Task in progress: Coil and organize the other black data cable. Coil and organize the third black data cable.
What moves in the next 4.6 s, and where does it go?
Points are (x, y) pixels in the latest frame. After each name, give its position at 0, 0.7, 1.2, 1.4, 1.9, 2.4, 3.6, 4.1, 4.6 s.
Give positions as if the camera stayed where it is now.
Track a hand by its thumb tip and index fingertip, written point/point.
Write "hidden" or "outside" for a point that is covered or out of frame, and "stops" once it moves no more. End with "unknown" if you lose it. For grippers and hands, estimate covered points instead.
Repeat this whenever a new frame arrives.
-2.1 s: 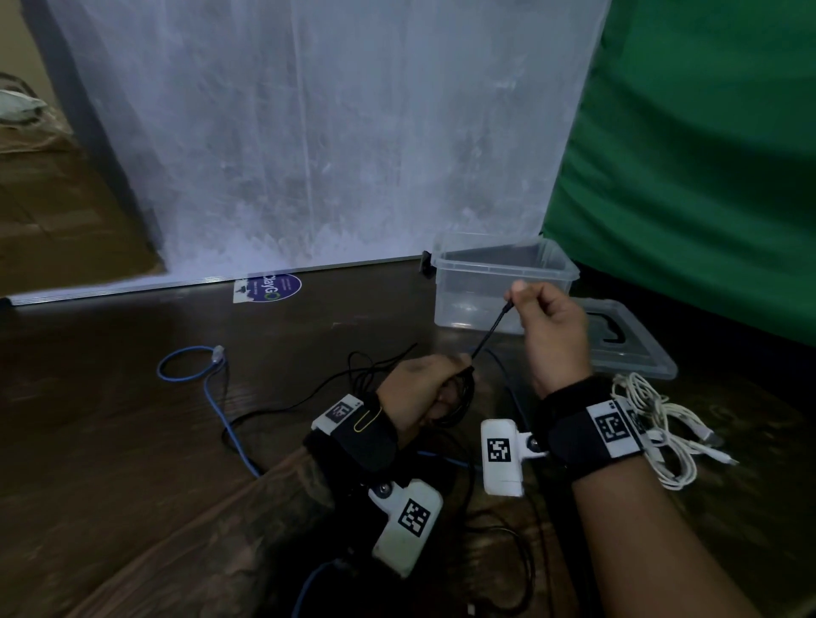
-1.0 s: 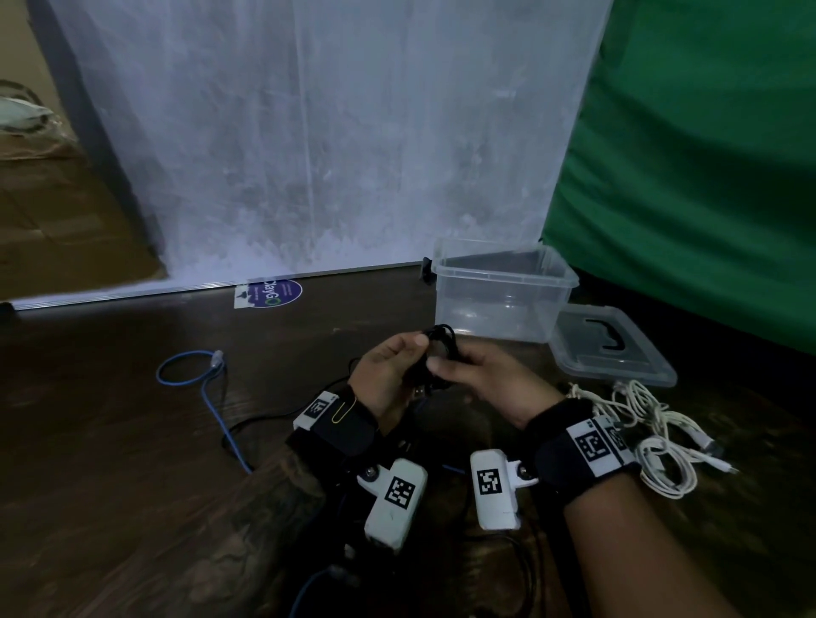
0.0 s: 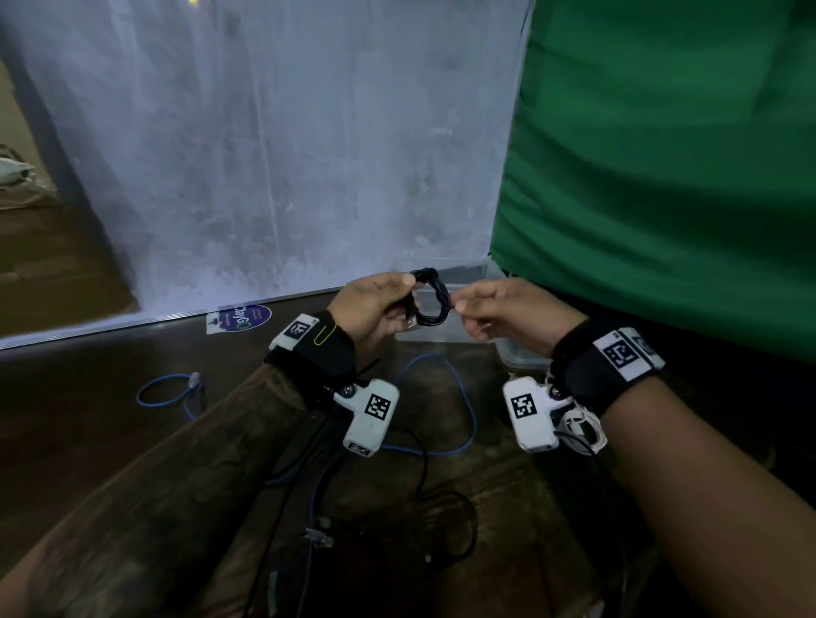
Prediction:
black data cable: (428, 297) (483, 369) (478, 372) (476, 374) stops
black data cable: hidden (360, 389) (340, 322) (333, 294) (370, 286) (344, 234) (383, 286) (360, 269) (327, 315)
left hand: (411, 282)/(420, 285) (360, 386)/(348, 381) (368, 306)/(368, 303) (366, 275)/(353, 252) (340, 333)/(335, 339) (339, 321)/(335, 319) (361, 266)/(370, 278) (329, 288)/(331, 303) (310, 266)/(314, 256)
right hand: (457, 307)/(447, 304) (499, 364)/(497, 361) (404, 291)/(406, 271) (386, 233)/(388, 250) (470, 161)/(475, 159) (398, 198)/(399, 225) (398, 243)/(391, 265) (422, 258)/(415, 269) (361, 342)/(357, 353)

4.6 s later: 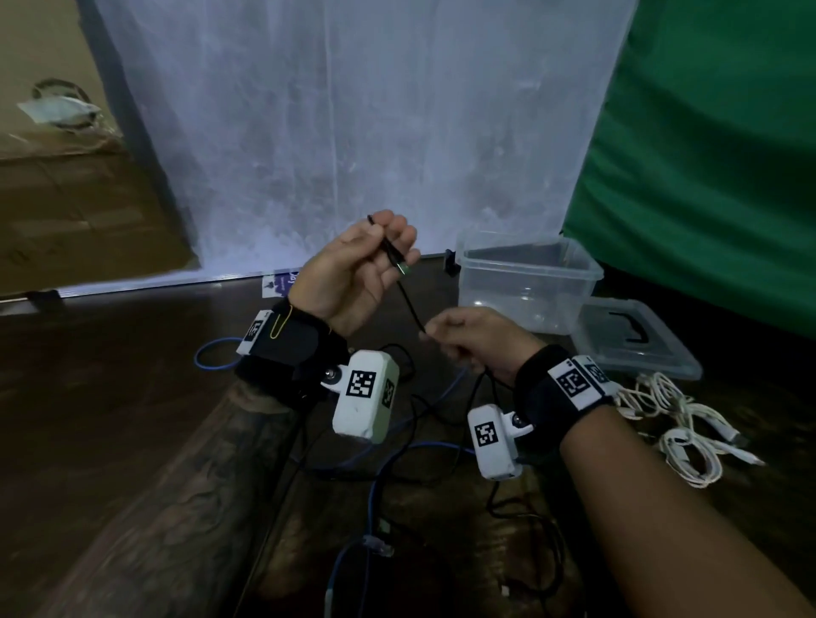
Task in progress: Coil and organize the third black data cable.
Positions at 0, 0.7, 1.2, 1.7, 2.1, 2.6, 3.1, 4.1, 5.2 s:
black data cable: (408, 296) (462, 328) (418, 317) (449, 336) (437, 294) (421, 316) (433, 278) (474, 337) (461, 333)
left hand: (382, 235)/(389, 223) (462, 334)/(480, 340) (404, 285)/(415, 274) (458, 327)/(461, 351) (413, 275)/(424, 274) (418, 286)/(432, 284) (412, 270)/(399, 293) (479, 333)/(494, 348) (465, 321)/(485, 335)
right hand: (428, 325)/(423, 336) (488, 300)/(482, 306) (438, 359)/(421, 351) (466, 318)/(463, 325) (466, 328)/(452, 326) (440, 357)/(429, 370) (532, 297)/(518, 301) (512, 292)/(501, 299) (500, 297)/(491, 305)

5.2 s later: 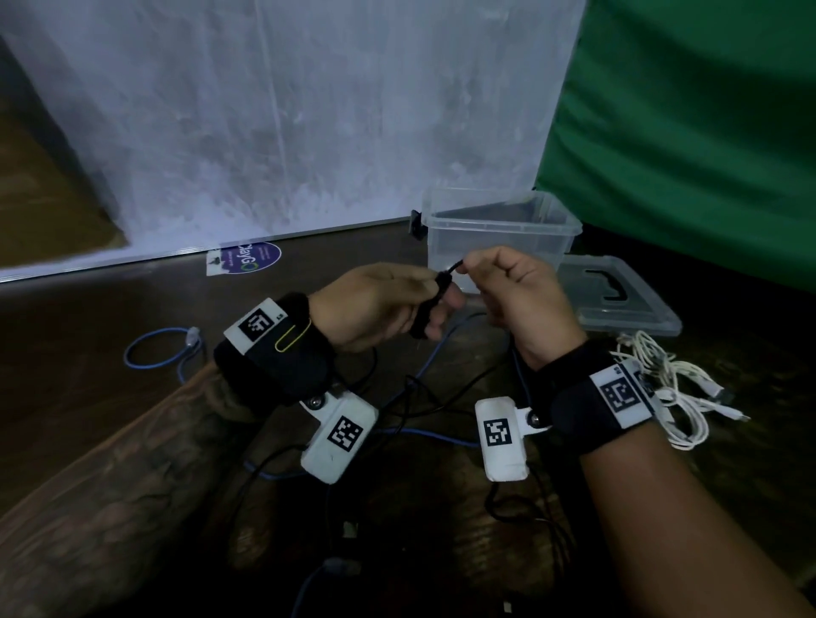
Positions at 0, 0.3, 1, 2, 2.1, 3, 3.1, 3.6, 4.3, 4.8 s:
black data cable: (431, 302) (405, 258) (417, 308) (412, 287) (421, 290) (411, 264) (412, 265) (400, 264) (410, 278) (435, 289)
left hand: (433, 288)/(458, 303) (394, 231)/(421, 225) (424, 288)/(442, 315) (423, 256)/(431, 302) (425, 252)/(423, 295) (391, 219)/(398, 257) (391, 222)/(405, 256) (377, 217)/(376, 254) (390, 238)/(396, 271) (428, 258)/(414, 285)
right hand: (473, 258)/(464, 267) (428, 297)/(410, 302) (459, 263)/(451, 279) (471, 247)/(453, 257) (470, 246)/(459, 254) (434, 272)/(430, 298) (437, 267)/(428, 293) (435, 330)/(421, 327) (432, 275)/(432, 252) (454, 242)/(454, 279)

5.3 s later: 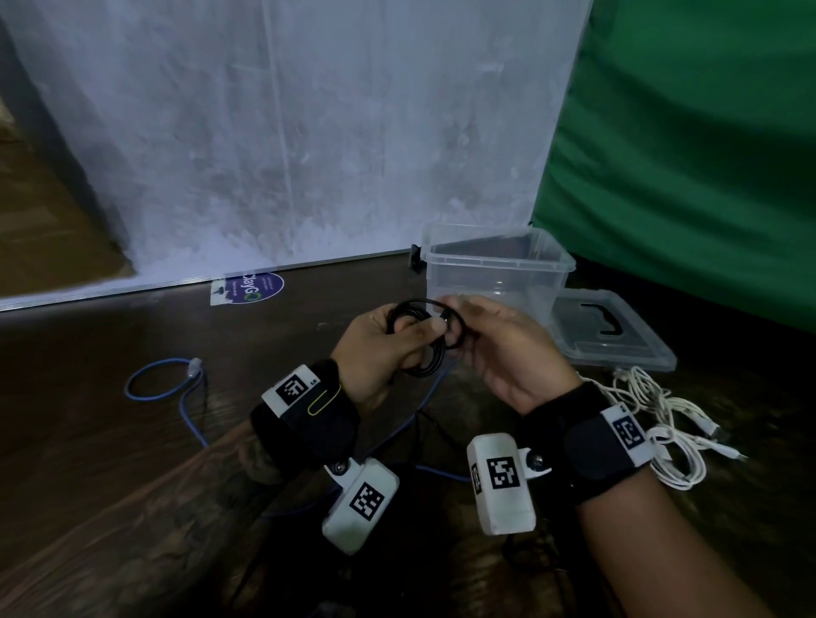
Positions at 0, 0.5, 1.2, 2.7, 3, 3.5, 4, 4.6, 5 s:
black data cable: (422, 335) (443, 383) (429, 325) (418, 336) (416, 332) (422, 338) (420, 312) (422, 333) (408, 323)
left hand: (441, 327)/(436, 343) (456, 340)/(447, 366) (420, 294)/(420, 313) (439, 320)/(434, 334) (433, 312)/(431, 321) (431, 315)/(420, 329) (406, 292)/(407, 303) (421, 317)/(435, 298) (402, 287)/(410, 300)
right hand: (454, 301)/(437, 302) (569, 247)/(558, 250) (451, 314)/(451, 305) (445, 295)/(451, 288) (446, 300)/(436, 300) (500, 259)/(498, 259) (449, 294)/(433, 294) (417, 325)/(423, 332) (432, 324)/(423, 310)

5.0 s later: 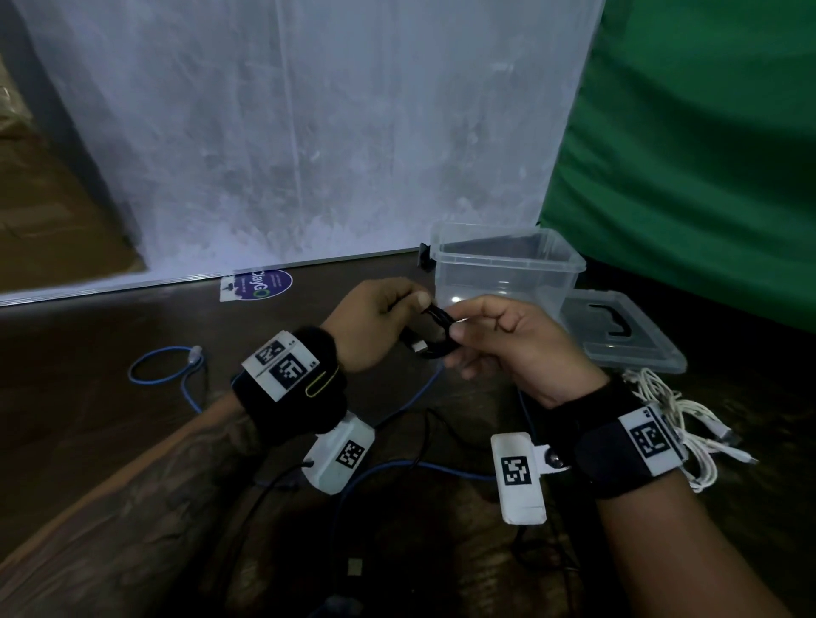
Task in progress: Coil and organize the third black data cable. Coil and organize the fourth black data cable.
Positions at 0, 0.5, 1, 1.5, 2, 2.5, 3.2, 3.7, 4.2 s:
black data cable: (430, 330) (514, 304) (518, 345) (535, 354) stops
black data cable: (440, 431) (498, 477) (467, 435) (441, 378) (547, 258) (400, 315) (416, 278) (370, 315) (424, 335)
left hand: (422, 293)/(430, 306) (448, 391)/(434, 403) (407, 375)/(421, 370) (442, 296)/(450, 282) (411, 361)/(408, 384) (417, 263)/(416, 301) (410, 278)/(436, 264) (368, 285)/(383, 273) (423, 333)/(446, 341)
right hand: (454, 332)/(444, 317) (535, 312)/(544, 309) (524, 345)/(530, 348) (457, 252)/(461, 283) (632, 155)/(621, 174) (412, 274)/(415, 295) (444, 275)/(442, 298) (391, 355)/(375, 362) (450, 300)/(444, 309)

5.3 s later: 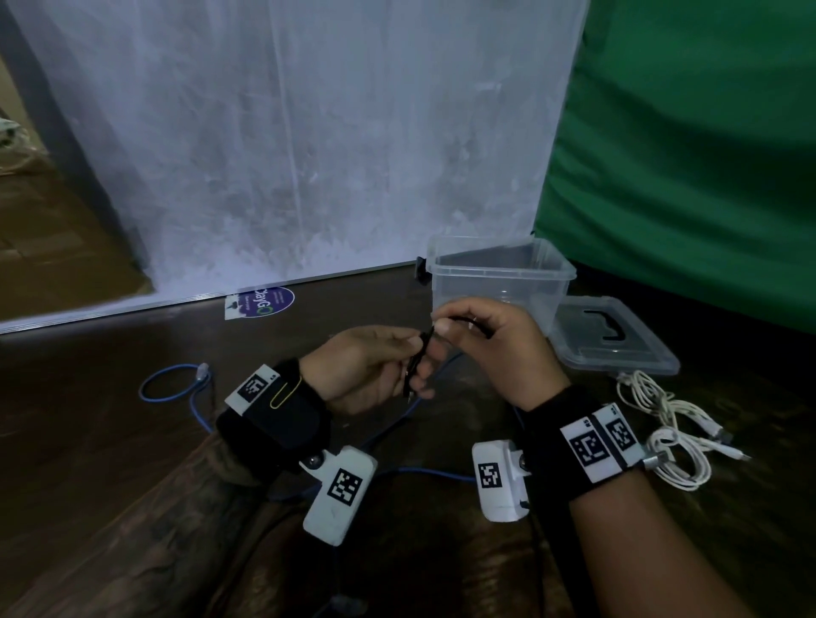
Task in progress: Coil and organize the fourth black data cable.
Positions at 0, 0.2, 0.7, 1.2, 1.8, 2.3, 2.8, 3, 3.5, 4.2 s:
black data cable: (420, 354) (417, 321) (385, 328) (419, 342) (407, 325) (415, 313) (410, 327) (426, 341) (413, 328) (421, 339)
left hand: (420, 342)/(444, 351) (409, 302)/(427, 300) (379, 297)/(396, 296) (419, 329)/(435, 352) (388, 294)/(371, 318) (392, 288)/(388, 309) (389, 296)/(379, 317) (407, 308)/(396, 330) (387, 299)/(387, 321) (436, 342)/(404, 346)
right hand: (438, 322)/(432, 316) (445, 316)/(429, 309) (416, 364)/(404, 362) (440, 319)/(435, 316) (412, 338)/(426, 366) (429, 328)/(425, 344) (462, 320)/(449, 301) (467, 317)/(458, 295) (423, 324)/(428, 293) (442, 304)/(440, 324)

